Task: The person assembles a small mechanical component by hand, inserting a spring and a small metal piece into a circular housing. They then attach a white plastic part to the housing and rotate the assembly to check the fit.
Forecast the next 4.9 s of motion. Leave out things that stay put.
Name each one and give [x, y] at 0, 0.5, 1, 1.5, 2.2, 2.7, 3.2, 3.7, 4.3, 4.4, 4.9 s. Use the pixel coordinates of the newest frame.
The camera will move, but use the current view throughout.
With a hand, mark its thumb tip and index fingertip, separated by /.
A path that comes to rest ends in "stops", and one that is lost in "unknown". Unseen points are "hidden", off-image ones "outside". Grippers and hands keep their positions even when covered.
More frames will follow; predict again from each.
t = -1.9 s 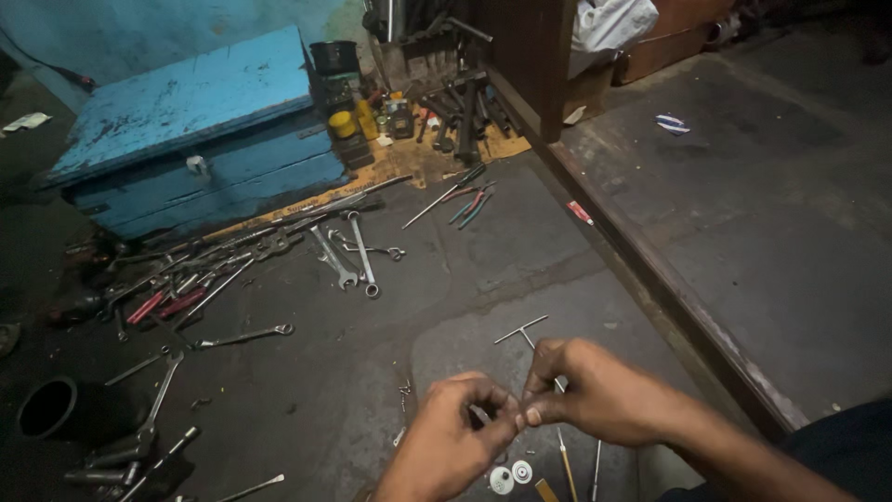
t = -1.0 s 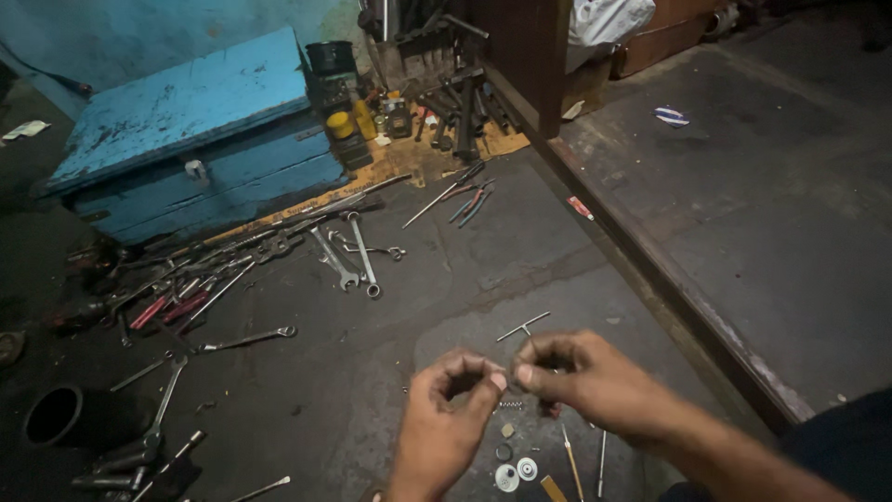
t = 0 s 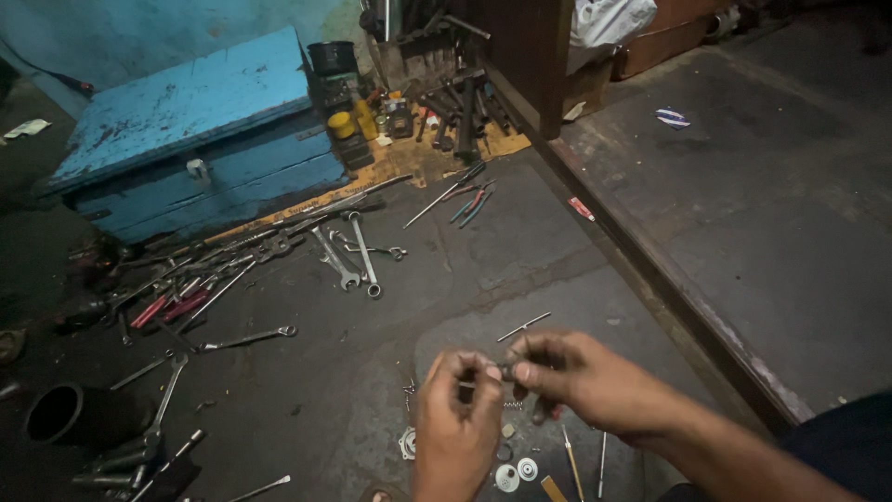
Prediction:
small black rubber O-ring: [507, 371] [492, 356] [494, 345] [518, 354] [525, 369] [507, 371] [514, 365] [534, 378] [536, 389] [532, 381] [504, 324]
round flanged metal housing: [408, 443] [408, 443] [408, 443] [408, 443] [408, 443] [408, 443] [408, 443] [408, 443] [413, 419] [407, 407] [488, 312]
left hand: [494, 370]/[490, 371] [480, 363]/[484, 364] [485, 356]/[485, 354] [508, 363]/[507, 361] [513, 383]/[507, 382] [492, 378]/[489, 377] [440, 366]/[450, 373] [403, 453]/[401, 455] [412, 447]/[404, 456] [399, 431]/[404, 448] [464, 320]/[467, 302]
right hand: [512, 375]/[504, 377] [532, 337]/[531, 335] [508, 364]/[508, 351] [521, 363]/[522, 369] [527, 379]/[526, 380] [540, 349]/[523, 347] [516, 361]/[519, 375] [529, 390]/[535, 386] [540, 388]/[541, 388] [537, 378]/[533, 379] [513, 319]/[512, 312]

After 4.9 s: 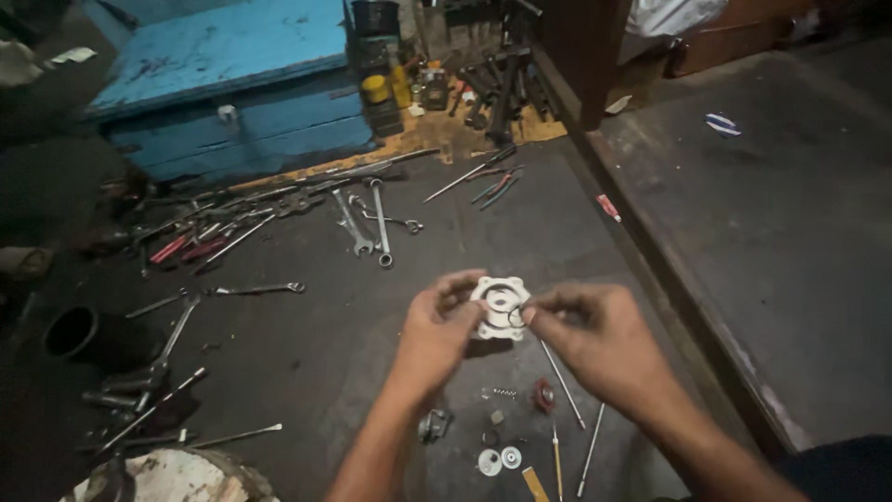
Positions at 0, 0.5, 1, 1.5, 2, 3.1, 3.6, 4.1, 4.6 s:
small black rubber O-ring: [517, 318] [501, 331] [496, 339] [497, 346] [499, 352] [493, 365] [494, 358] [495, 351] [484, 343]
round flanged metal housing: [500, 308] [478, 347] [462, 353] [447, 365] [460, 366] [451, 374] [445, 370] [469, 358] [452, 348]
left hand: [477, 307]/[483, 289] [489, 343]/[493, 317] [488, 353]/[491, 325] [481, 356]/[485, 326] [489, 364]/[487, 330] [491, 373]/[484, 338] [487, 378]/[478, 336] [473, 367]/[493, 331] [468, 357]/[483, 329]
right hand: [527, 314]/[527, 307] [512, 332]/[509, 330] [503, 338]/[516, 345] [510, 341]/[508, 330] [512, 353]/[511, 344] [499, 356]/[505, 358] [488, 358]/[498, 355] [527, 321]/[529, 349] [523, 380]/[493, 330]

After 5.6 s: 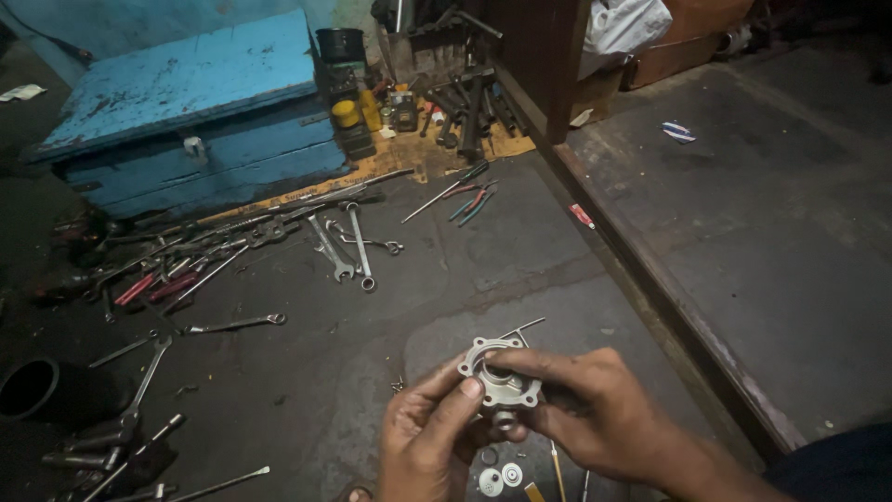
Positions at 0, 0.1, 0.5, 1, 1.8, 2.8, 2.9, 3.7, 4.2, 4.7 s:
round flanged metal housing: [500, 375] [502, 379] [504, 375] [501, 376] [502, 383] [458, 451] [456, 440] [443, 410] [403, 347] [404, 309]
white plastic round insert with hole: [491, 482] [491, 482] [491, 482] [491, 482] [491, 482] [491, 482] [491, 482] [485, 480] [481, 416] [502, 352]
left hand: [472, 383]/[493, 350] [472, 384]/[495, 354] [474, 387]/[492, 347] [481, 387]/[485, 346] [468, 376]/[503, 362] [445, 460]/[449, 448] [444, 451]/[445, 433] [434, 423]/[429, 408] [391, 370]/[387, 355] [389, 337]/[381, 305]
right hand: [515, 411]/[490, 354] [521, 415]/[491, 360] [531, 414]/[525, 368] [522, 413]/[510, 359] [514, 429]/[490, 362] [526, 382]/[535, 376] [529, 397]/[543, 398] [505, 491]/[483, 469] [495, 409]/[477, 416] [525, 335]/[507, 359]

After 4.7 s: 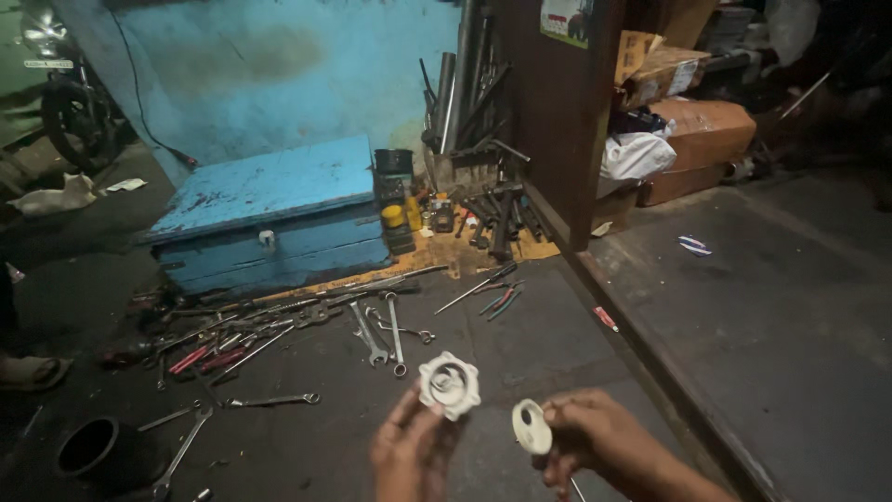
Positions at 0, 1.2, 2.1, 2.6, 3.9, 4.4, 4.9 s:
round flanged metal housing: [449, 385] [520, 454] [525, 458] [520, 451] [526, 459] [525, 458] [519, 463]
white plastic round insert with hole: [531, 427] [552, 454] [558, 466] [555, 433] [539, 445] stops
left hand: [436, 407]/[429, 380] [539, 489]/[506, 431] [545, 497]/[507, 435] [534, 487]/[495, 427] [536, 493]/[500, 450] [541, 497]/[504, 454] [540, 495]/[506, 456]
right hand: [551, 414]/[535, 436] [563, 473]/[546, 438] [553, 497]/[537, 446] [574, 452]/[563, 442] [569, 465]/[554, 448] [565, 480]/[550, 455] [550, 492]/[538, 470]

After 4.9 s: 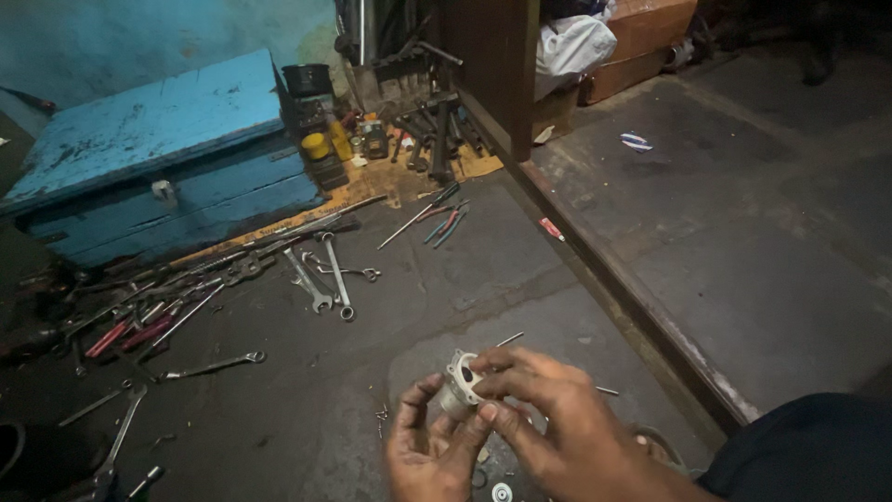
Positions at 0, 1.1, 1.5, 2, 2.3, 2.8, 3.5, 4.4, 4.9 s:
round flanged metal housing: [459, 388] [487, 397] [458, 382] [466, 395] [465, 403] [464, 402] [468, 392] [451, 380] [453, 384]
white plastic round insert with hole: [470, 375] [469, 381] [469, 383] [478, 412] [471, 414] [472, 423] [477, 413] [460, 386] [462, 389]
left hand: [482, 416]/[445, 382] [453, 412]/[451, 400] [432, 421]/[434, 360] [454, 410]/[447, 371] [450, 401]/[451, 367] [448, 402]/[455, 371] [452, 395]/[459, 367] [422, 385]/[435, 359] [419, 396]/[437, 362]
right hand: [485, 418]/[470, 398] [513, 372]/[479, 372] [480, 426]/[473, 385] [483, 385]/[467, 361] [480, 388]/[460, 366] [474, 394]/[454, 373] [480, 390]/[469, 369] [471, 408]/[476, 352] [464, 416]/[467, 365]

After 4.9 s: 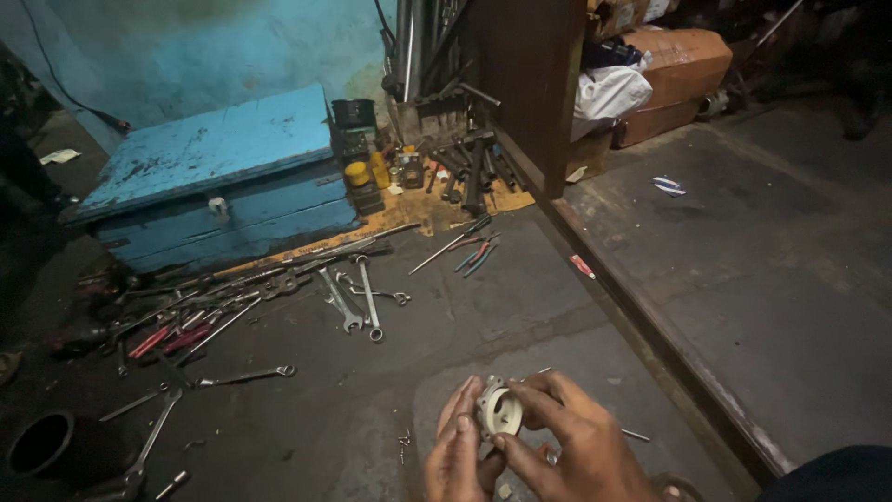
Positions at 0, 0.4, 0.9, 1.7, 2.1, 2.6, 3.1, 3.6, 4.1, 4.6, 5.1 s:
round flanged metal housing: [491, 409] [486, 406] [487, 406] [493, 395] [482, 389] [485, 404] [466, 402] [490, 407] [493, 401] [491, 406] [490, 408]
white plastic round insert with hole: [503, 413] [506, 406] [500, 404] [497, 397] [485, 390] [487, 405] [468, 404] [491, 409] [505, 407] stops
left hand: [458, 417]/[475, 386] [445, 415]/[468, 378] [430, 418]/[469, 383] [474, 396]/[483, 379] [463, 391]/[468, 369] [461, 397]/[470, 381] [491, 412]/[460, 377] [446, 405]/[475, 380] [477, 416]/[483, 376] [478, 422]/[481, 384] [479, 422]/[485, 383]
right hand: [504, 439]/[508, 389] [521, 430]/[514, 388] [520, 427]/[513, 409] [555, 459]/[548, 392] [599, 325]/[588, 256] [588, 296]/[586, 211] [598, 256]/[597, 165] [576, 345]/[565, 224] [507, 442]/[509, 375] [515, 443]/[510, 381] [515, 443]/[511, 385]

